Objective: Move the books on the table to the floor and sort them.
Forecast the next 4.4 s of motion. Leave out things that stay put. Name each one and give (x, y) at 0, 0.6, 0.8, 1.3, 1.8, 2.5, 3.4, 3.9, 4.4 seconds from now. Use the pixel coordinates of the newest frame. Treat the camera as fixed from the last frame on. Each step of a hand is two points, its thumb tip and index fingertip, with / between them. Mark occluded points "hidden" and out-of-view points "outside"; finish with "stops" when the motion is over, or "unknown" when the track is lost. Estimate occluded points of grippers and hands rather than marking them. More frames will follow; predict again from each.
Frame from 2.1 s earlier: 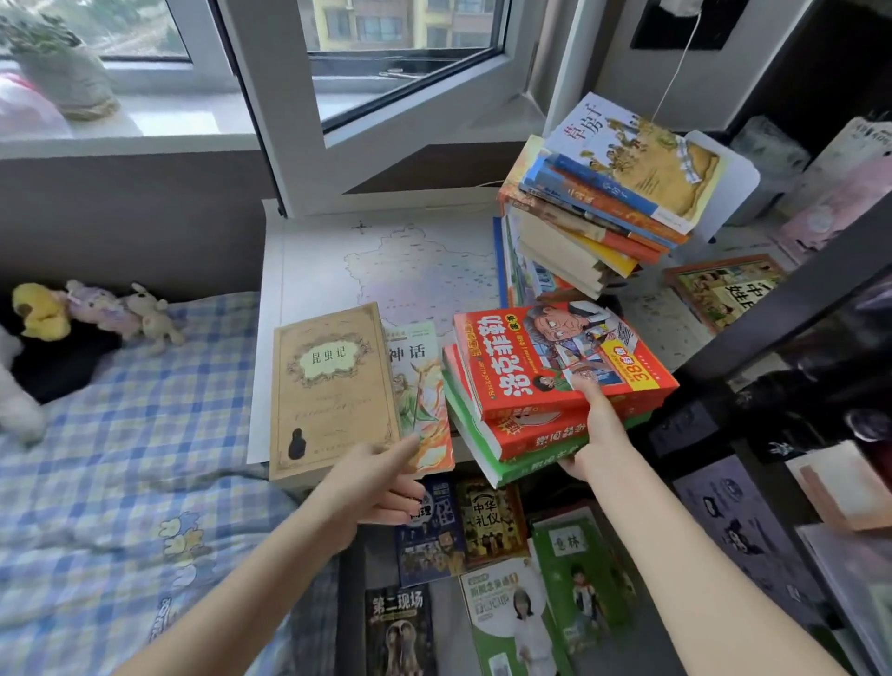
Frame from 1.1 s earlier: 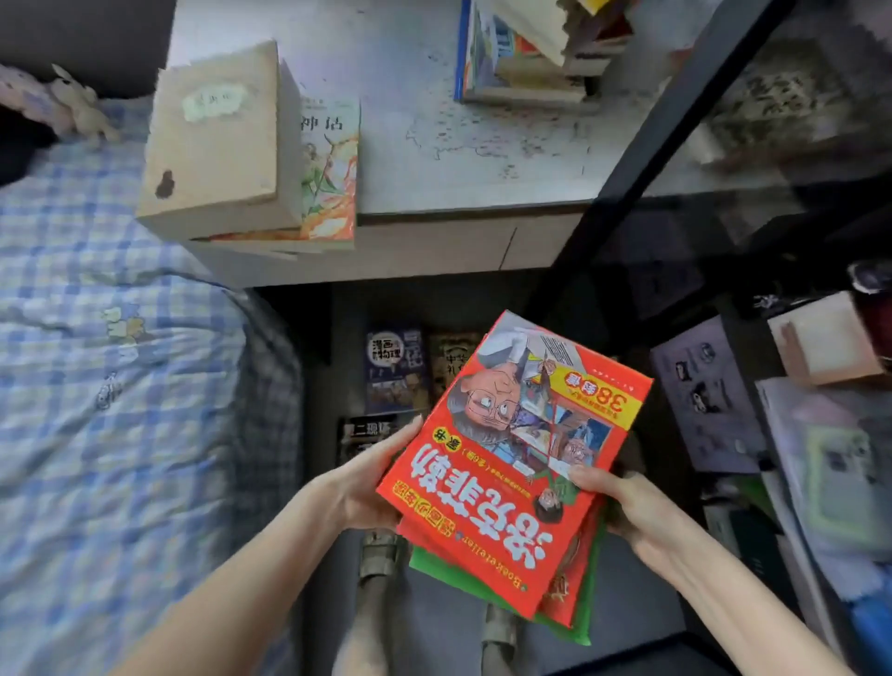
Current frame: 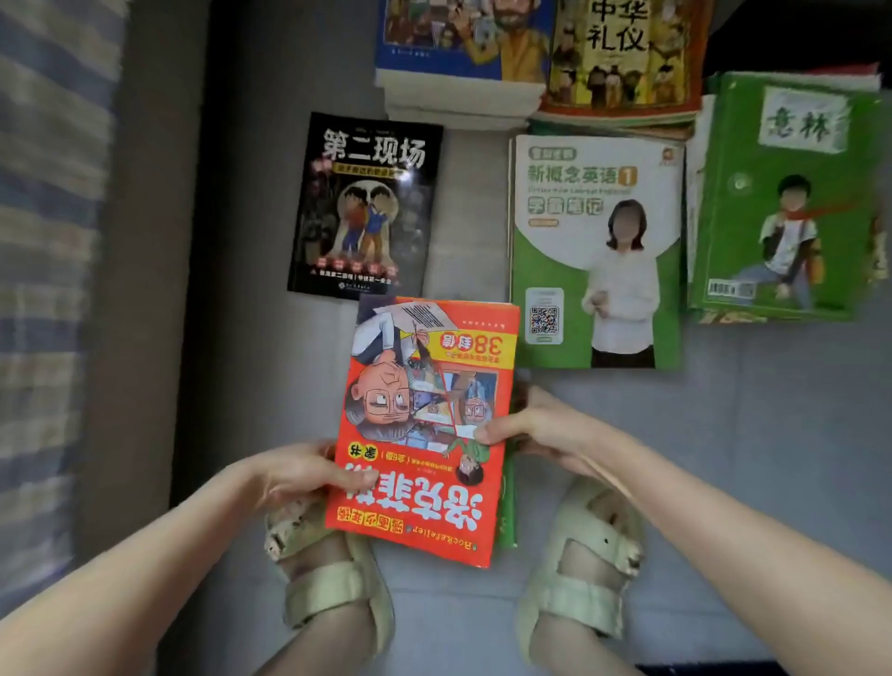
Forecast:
red Rockefeller comic books: (422, 425) (431, 407) (428, 398) (426, 415) (506, 397) (625, 215) (530, 105) outside outside
green chemistry comic book: (507, 509) (512, 456) (513, 437) stops
left hand: (386, 490)/(386, 471) (440, 310)/(422, 275) (450, 363)/(454, 313) (451, 377)/(433, 319) (468, 374)/(474, 289) (687, 205)/(736, 80) (487, 11)/(465, 12) outside (452, 16)/(455, 78)
right hand: (468, 447)/(476, 406) (469, 402)/(490, 388) (470, 403)/(492, 383) (455, 389)/(464, 346) (484, 402)/(522, 286) (644, 236)/(727, 139) (615, 156)/(556, 174) outside outside

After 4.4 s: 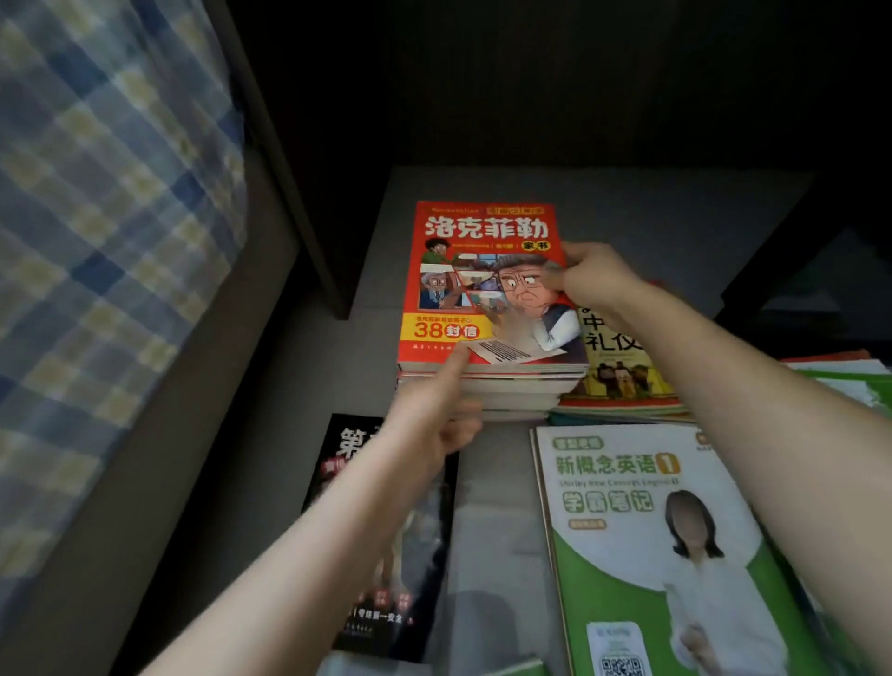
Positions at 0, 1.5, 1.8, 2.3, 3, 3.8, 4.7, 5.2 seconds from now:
red Rockefeller comic books: (488, 289) (518, 333) stops
green chemistry comic book: (519, 669) outside (732, 556) (593, 271) (497, 264) (526, 139) stops
left hand: (469, 340)/(474, 384) outside/(526, 499) (709, 612)/(643, 509) (554, 318)/(532, 312) (451, 282)/(430, 241) unknown
right hand: (539, 278)/(534, 261) outside (695, 653)/(722, 598) (713, 378)/(691, 325) (557, 273)/(595, 302) unknown

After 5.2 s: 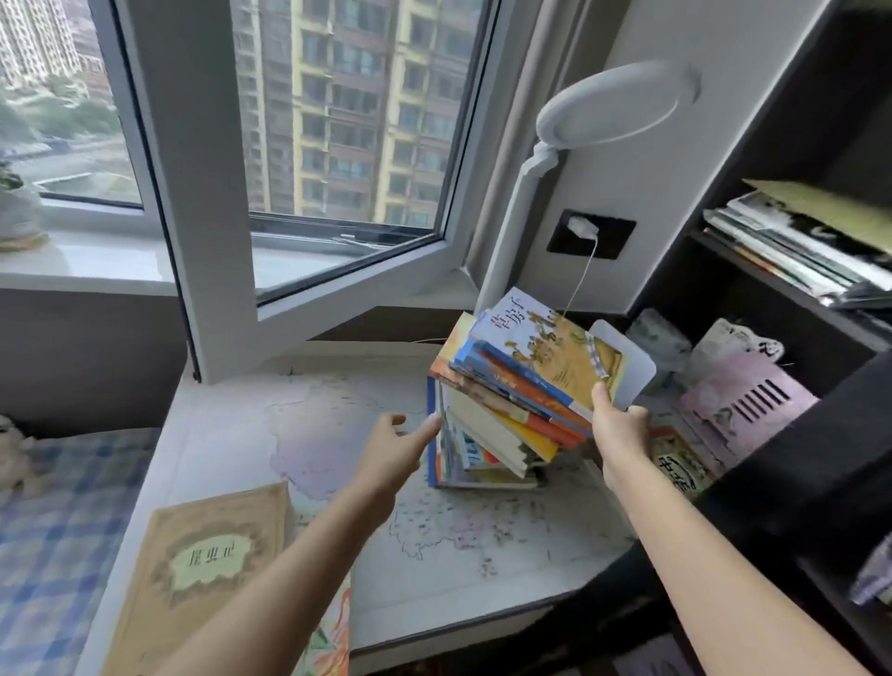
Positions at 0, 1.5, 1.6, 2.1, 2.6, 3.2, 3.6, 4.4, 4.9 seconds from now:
white and tan book (草房子): (546, 348) (500, 661) outside outside outside outside outside outside outside
orange and blue book (二月谣): (530, 389) hidden hidden hidden outside outside outside outside outside
blue comic book (懒鸟效应) with thin book: (502, 386) (362, 662) outside outside outside outside outside outside outside
cream and red book (城南旧事): (499, 401) outside outside outside outside outside outside stops
yellow book (国家宝藏): (530, 438) (571, 570) (600, 644) outside outside outside outside stops
left hand: (443, 412)/(407, 415) (405, 621)/(425, 600) outside/(428, 673) outside outside outside outside outside outside
right hand: (601, 383)/(618, 408) outside outside outside outside outside outside outside outside

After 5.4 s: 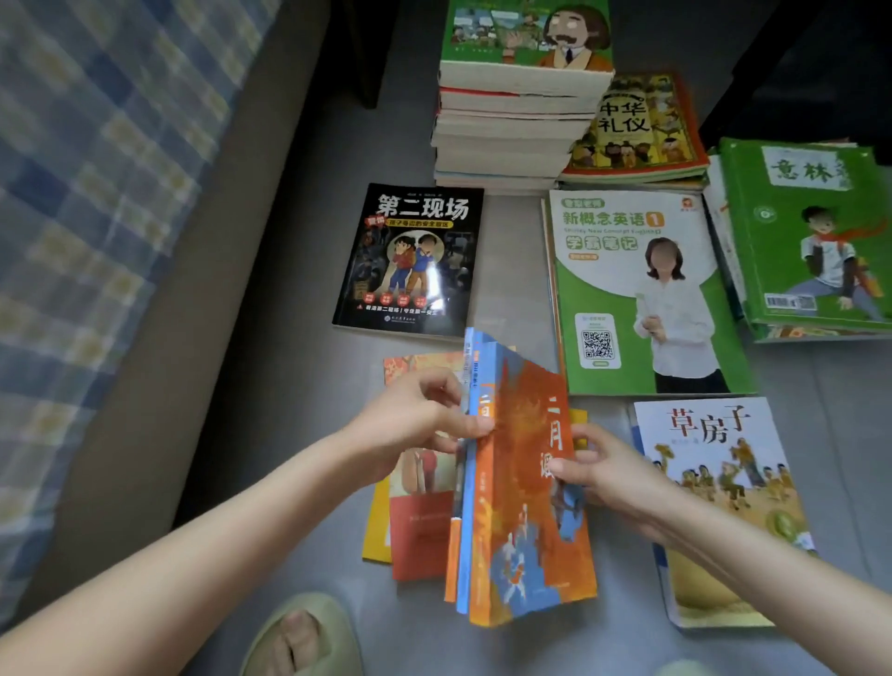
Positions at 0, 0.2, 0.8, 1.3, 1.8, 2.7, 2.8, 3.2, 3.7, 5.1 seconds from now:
orange and blue book (二月谣): (530, 481) (553, 481) (559, 496) (586, 503) (616, 513) outside outside outside outside outside
blue comic book (懒鸟效应) with thin book: (467, 481) (494, 485) (486, 490) (497, 489) (537, 486) (501, 482) (501, 483) (517, 491) (556, 491) (536, 442)
cream and red book (城南旧事): (422, 488) (422, 488) (422, 488) (422, 488) (422, 488) (422, 488) (422, 488) (422, 488) (422, 488) (413, 333)
yellow book (国家宝藏): (378, 523) (378, 523) (378, 523) (378, 523) (378, 523) (378, 523) (378, 523) (378, 523) (378, 523) (288, 414)
left hand: (490, 431)/(464, 408) (521, 436)/(491, 402) (501, 453)/(483, 419) (530, 452)/(505, 419) (571, 449)/(543, 412) (517, 411)/(518, 397) (521, 411)/(519, 395) (555, 417)/(537, 396) (588, 430)/(562, 407) (393, 259)/(407, 212)
right hand: (543, 467)/(544, 438) (551, 468)/(540, 435) (556, 457)/(567, 430) (496, 491)/(521, 419) (562, 483)/(564, 422) outside outside (822, 478)/(826, 470) (543, 454)/(555, 387) (543, 490)/(564, 405)

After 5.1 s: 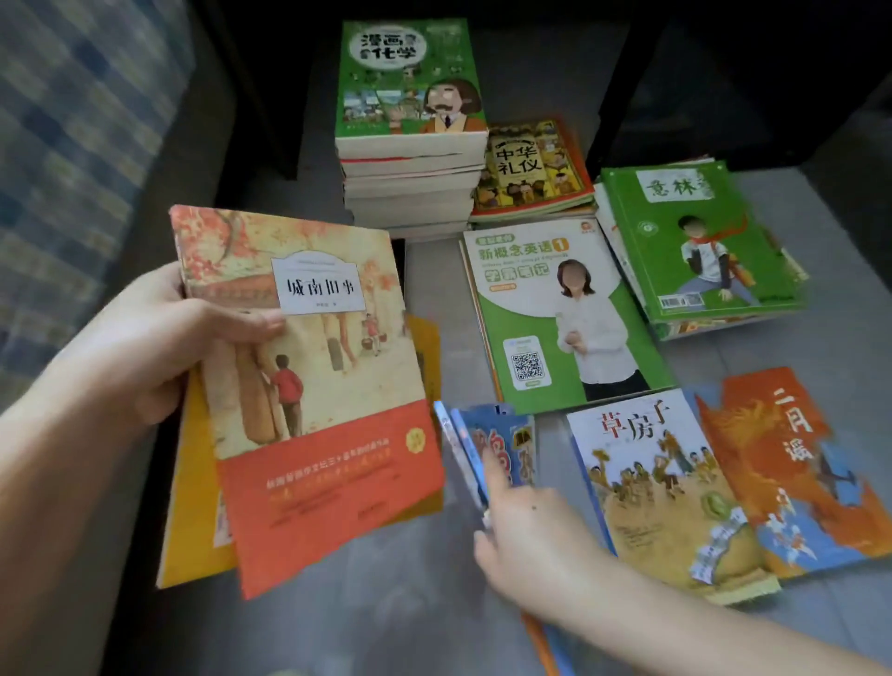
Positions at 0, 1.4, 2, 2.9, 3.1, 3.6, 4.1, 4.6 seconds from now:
blue comic book (懒鸟效应) with thin book: (495, 467) (521, 491) (521, 491) (521, 491) (521, 491) (521, 491) (476, 544) (459, 530)
cream and red book (城南旧事): (309, 390) (436, 474) (424, 352) (424, 352) (424, 352) (420, 475) (342, 485) (330, 414)
yellow book (国家宝藏): (202, 488) (603, 297) (500, 334) (555, 126) (527, 139) stops
left hand: (292, 323)/(301, 278) (410, 399)/(380, 328) (442, 323)/(449, 310) (368, 299)/(378, 296) (364, 322)/(373, 320) (382, 445)/(372, 446) (308, 437)/(311, 429) (303, 366)/(300, 372)
right hand: (483, 514)/(493, 428) (667, 250)/(708, 171) (575, 333)/(567, 328) (600, 143)/(595, 138) (596, 210)/(596, 221) (488, 465)/(486, 461) (509, 513)/(511, 510) (492, 526)/(484, 514)

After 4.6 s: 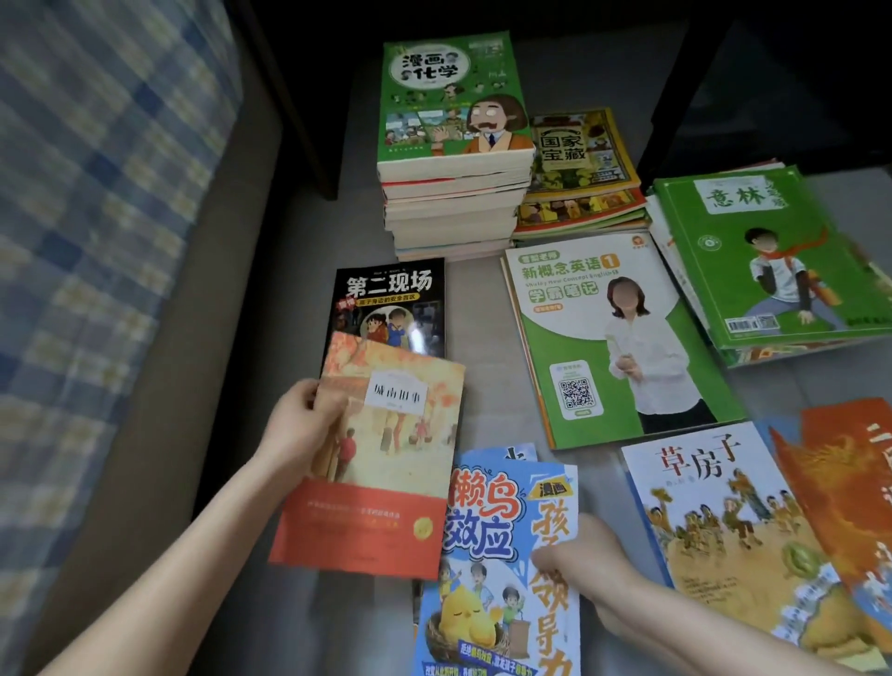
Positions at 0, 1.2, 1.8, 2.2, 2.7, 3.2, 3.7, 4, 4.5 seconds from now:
white and tan book (草房子): (746, 551) (746, 551) (746, 551) (722, 554) (728, 554) (643, 568) (668, 585) (578, 611) hidden
orange and blue book (二月谣): (843, 502) (843, 502) (843, 502) (843, 502) (887, 523) outside (711, 583) (719, 564) (638, 395)
blue comic book (懒鸟效应) with thin book: (502, 565) (537, 465) (386, 358) (387, 368) (387, 368) (387, 368) (387, 368) (387, 368) (395, 363)
cream and red book (城南旧事): (374, 453) (333, 397) stops
left hand: (344, 395)/(341, 400) (510, 475)/(487, 437) (370, 333)/(353, 335) (505, 421)/(506, 419) (693, 526)/(691, 525) (596, 531)/(592, 529) (569, 522)/(579, 533) (563, 496)/(571, 524) (412, 374)/(424, 308)
right hand: (541, 570)/(532, 556) (559, 491)/(559, 468) (574, 457)/(570, 439) (748, 503)/(780, 498) (851, 511)/outside outside (682, 505)/(718, 520) (640, 425)/(649, 410) (570, 405)/(552, 321)

